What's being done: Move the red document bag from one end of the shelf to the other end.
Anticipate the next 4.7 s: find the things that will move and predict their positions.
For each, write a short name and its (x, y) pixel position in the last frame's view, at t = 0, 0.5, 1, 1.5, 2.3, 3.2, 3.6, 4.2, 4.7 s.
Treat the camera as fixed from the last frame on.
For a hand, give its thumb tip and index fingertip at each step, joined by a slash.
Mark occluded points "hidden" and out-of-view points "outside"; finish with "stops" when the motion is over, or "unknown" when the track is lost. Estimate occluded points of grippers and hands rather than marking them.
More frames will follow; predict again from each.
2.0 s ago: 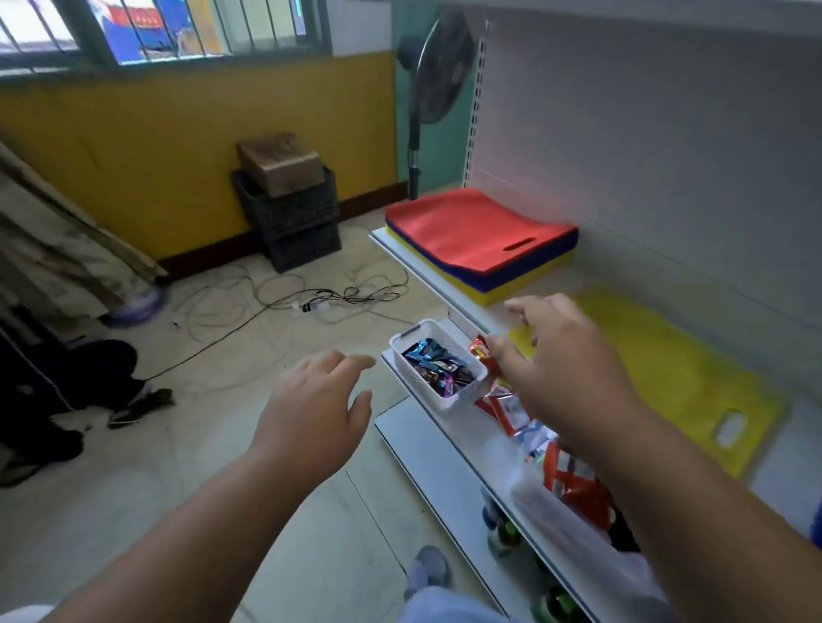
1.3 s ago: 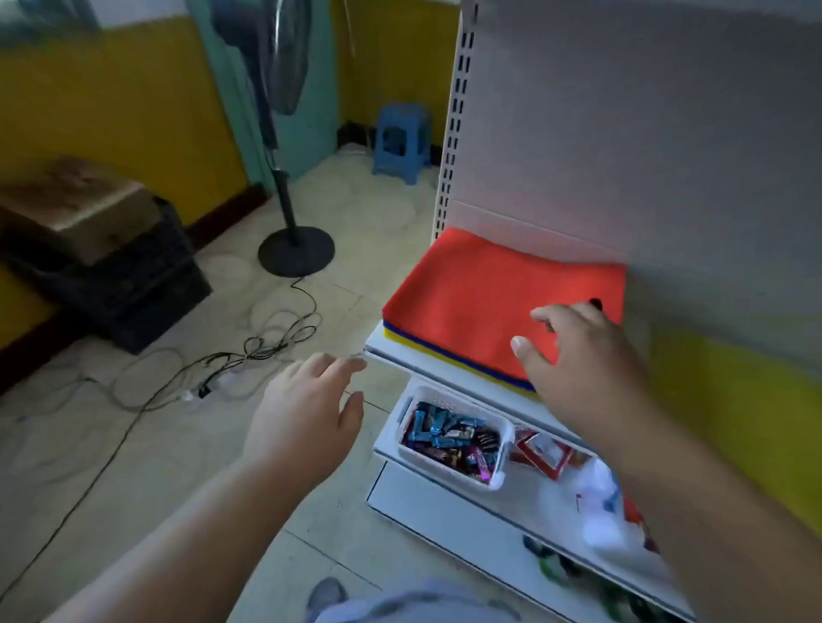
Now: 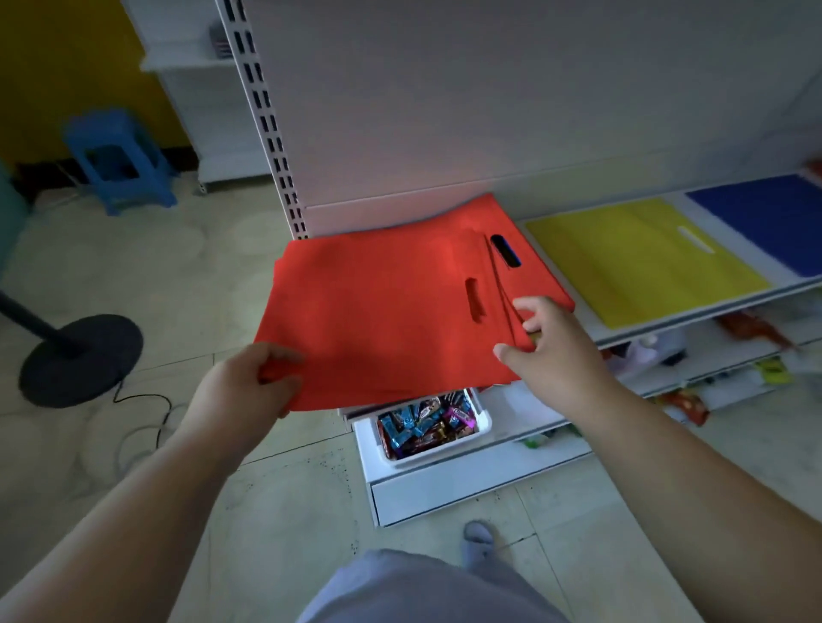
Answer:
red document bag: (385, 319) (412, 320) outside outside outside outside outside stops
left hand: (293, 384)/(305, 361) (300, 377)/(326, 350) (799, 297)/outside outside outside outside outside outside (691, 450)/(651, 435)
right hand: (494, 344)/(511, 300) (545, 348)/(535, 304) outside outside outside outside outside outside (694, 276)/(652, 248)

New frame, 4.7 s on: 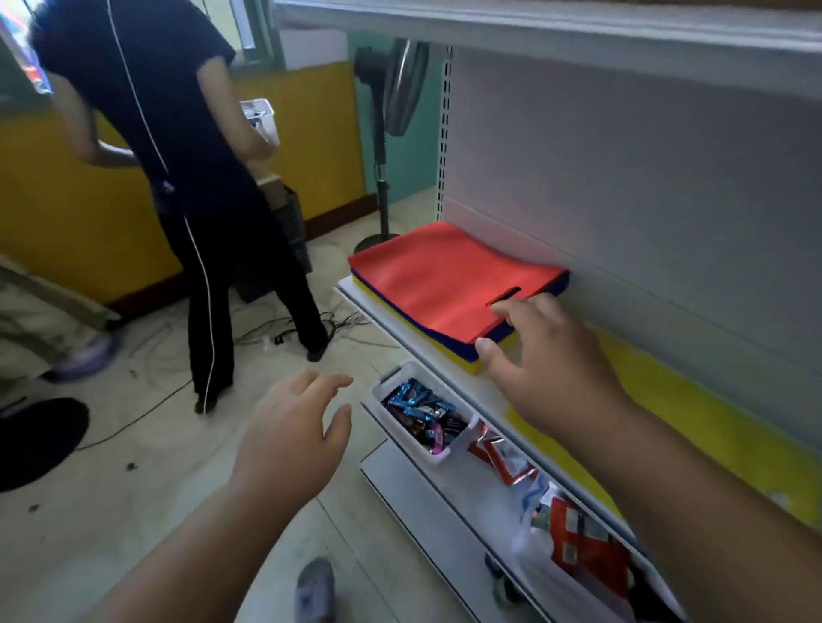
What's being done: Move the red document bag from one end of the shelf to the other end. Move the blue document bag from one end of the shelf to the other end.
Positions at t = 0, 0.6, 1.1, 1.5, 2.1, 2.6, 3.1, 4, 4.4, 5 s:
red document bag: (452, 275) (452, 275) (424, 270) (403, 271) (401, 264) (722, 544) hidden hidden hidden outside
left hand: (345, 405)/(349, 381) (337, 282)/(348, 265) (349, 245)/(356, 246) (330, 241)/(342, 235) (334, 226)/(345, 214) (545, 396)/(583, 387) outside unknown
right hand: (482, 342)/(494, 310) (456, 309)/(485, 304) (418, 312)/(450, 326) (397, 324)/(421, 334) (407, 320)/(427, 289) outside unknown

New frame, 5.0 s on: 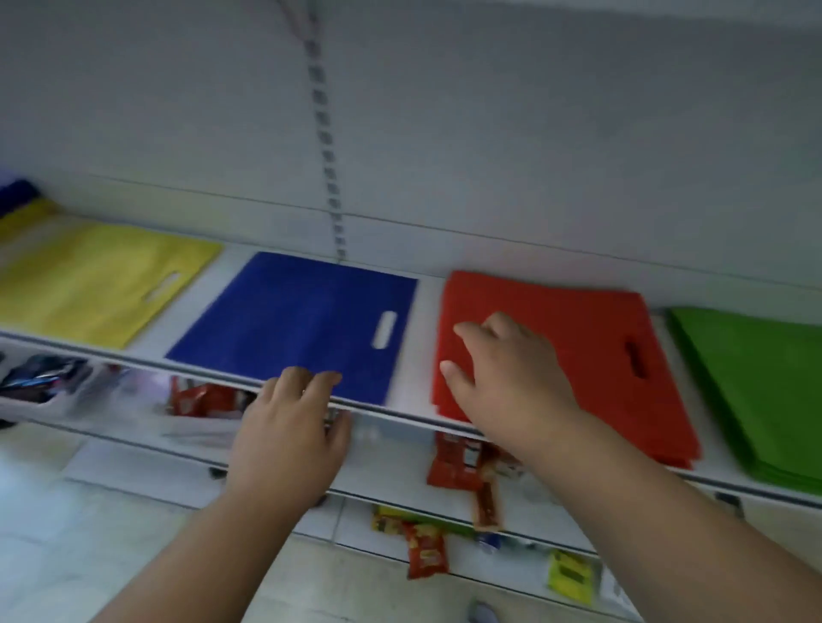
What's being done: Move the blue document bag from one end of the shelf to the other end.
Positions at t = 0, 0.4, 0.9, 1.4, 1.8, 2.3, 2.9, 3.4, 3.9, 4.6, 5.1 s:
blue document bag: (13, 193) (13, 193) (13, 193) (13, 193) (13, 193) outside outside outside (34, 296) (267, 302) (302, 318)
left hand: (344, 420)/(335, 379) outside outside outside outside outside outside outside outside (135, 283)/(164, 276) (193, 318)/(217, 307)
right hand: (444, 360)/(457, 334) outside outside outside outside outside outside outside outside (305, 361)/(309, 325) (370, 362)/(380, 356)

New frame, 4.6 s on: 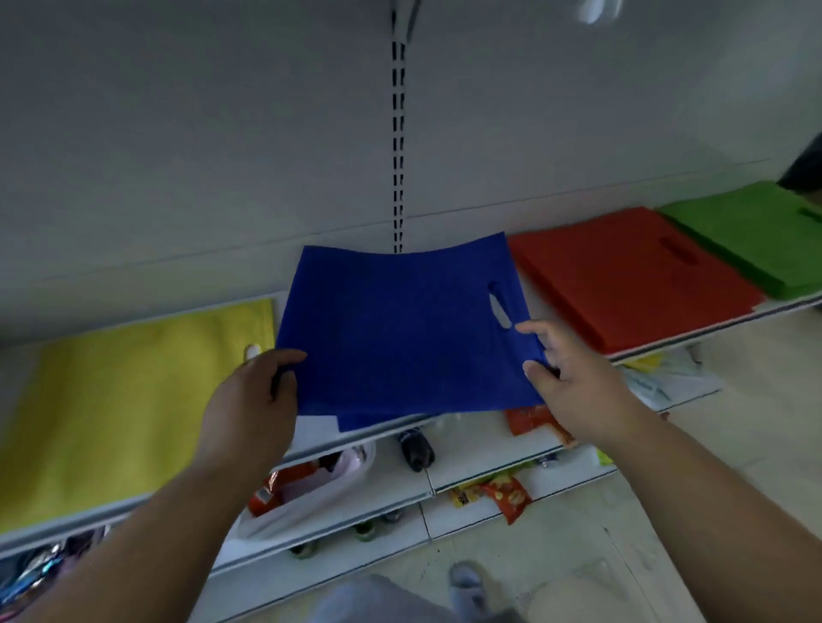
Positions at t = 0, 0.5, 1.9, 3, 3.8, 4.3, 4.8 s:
blue document bag: (405, 331) (431, 333) (145, 392) stops
blue document bag: outside outside outside (50, 428) (20, 434) (285, 367) (399, 326)
left hand: (283, 371)/(301, 351) (346, 381)/(348, 361) outside outside outside outside (243, 373)/(271, 354)
right hand: (523, 359)/(509, 326) (530, 341)/(527, 333) outside outside outside (259, 535)/(237, 469) (508, 369)/(498, 331)

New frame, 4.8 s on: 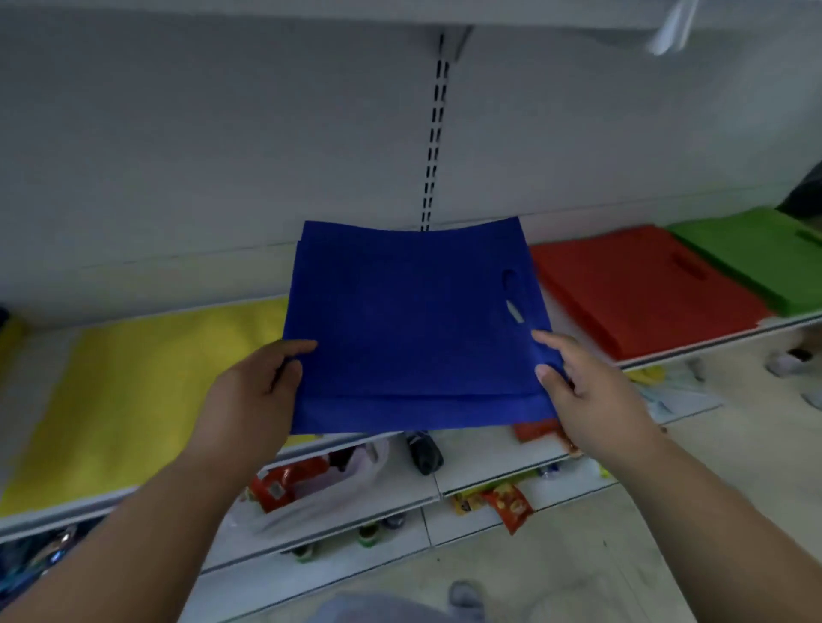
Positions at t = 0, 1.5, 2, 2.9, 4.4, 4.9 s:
blue document bag: (417, 328) (442, 324) stops
blue document bag: outside outside outside outside (352, 348) (426, 329)
left hand: (289, 359)/(316, 342) outside outside outside (97, 426)/(135, 399) (338, 384)/(358, 358)
right hand: (537, 366)/(527, 329) (40, 443)/(72, 392) outside outside (410, 458)/(414, 404) (557, 351)/(543, 310)

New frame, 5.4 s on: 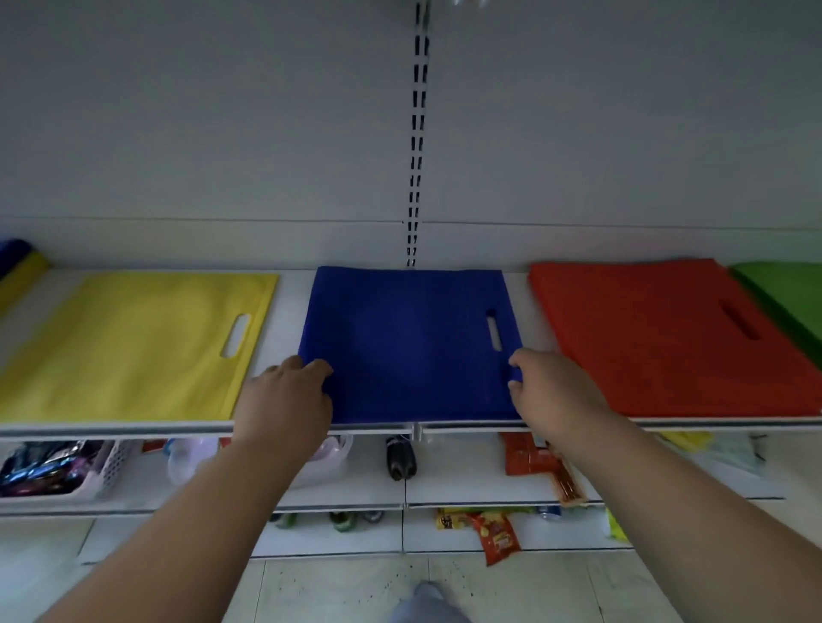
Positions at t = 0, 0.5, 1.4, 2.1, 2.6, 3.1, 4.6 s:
blue document bag: (411, 344) (448, 328) (448, 328) (448, 328) (448, 328) (448, 328) hidden
blue document bag: (10, 254) (10, 254) (10, 254) outside outside outside (409, 348)
left hand: (317, 383)/(326, 363) (145, 442)/(154, 420) outside outside outside outside (289, 356)/(322, 351)
right hand: (517, 380)/(517, 370) (250, 329)/(270, 290) outside outside outside outside (512, 362)/(517, 345)

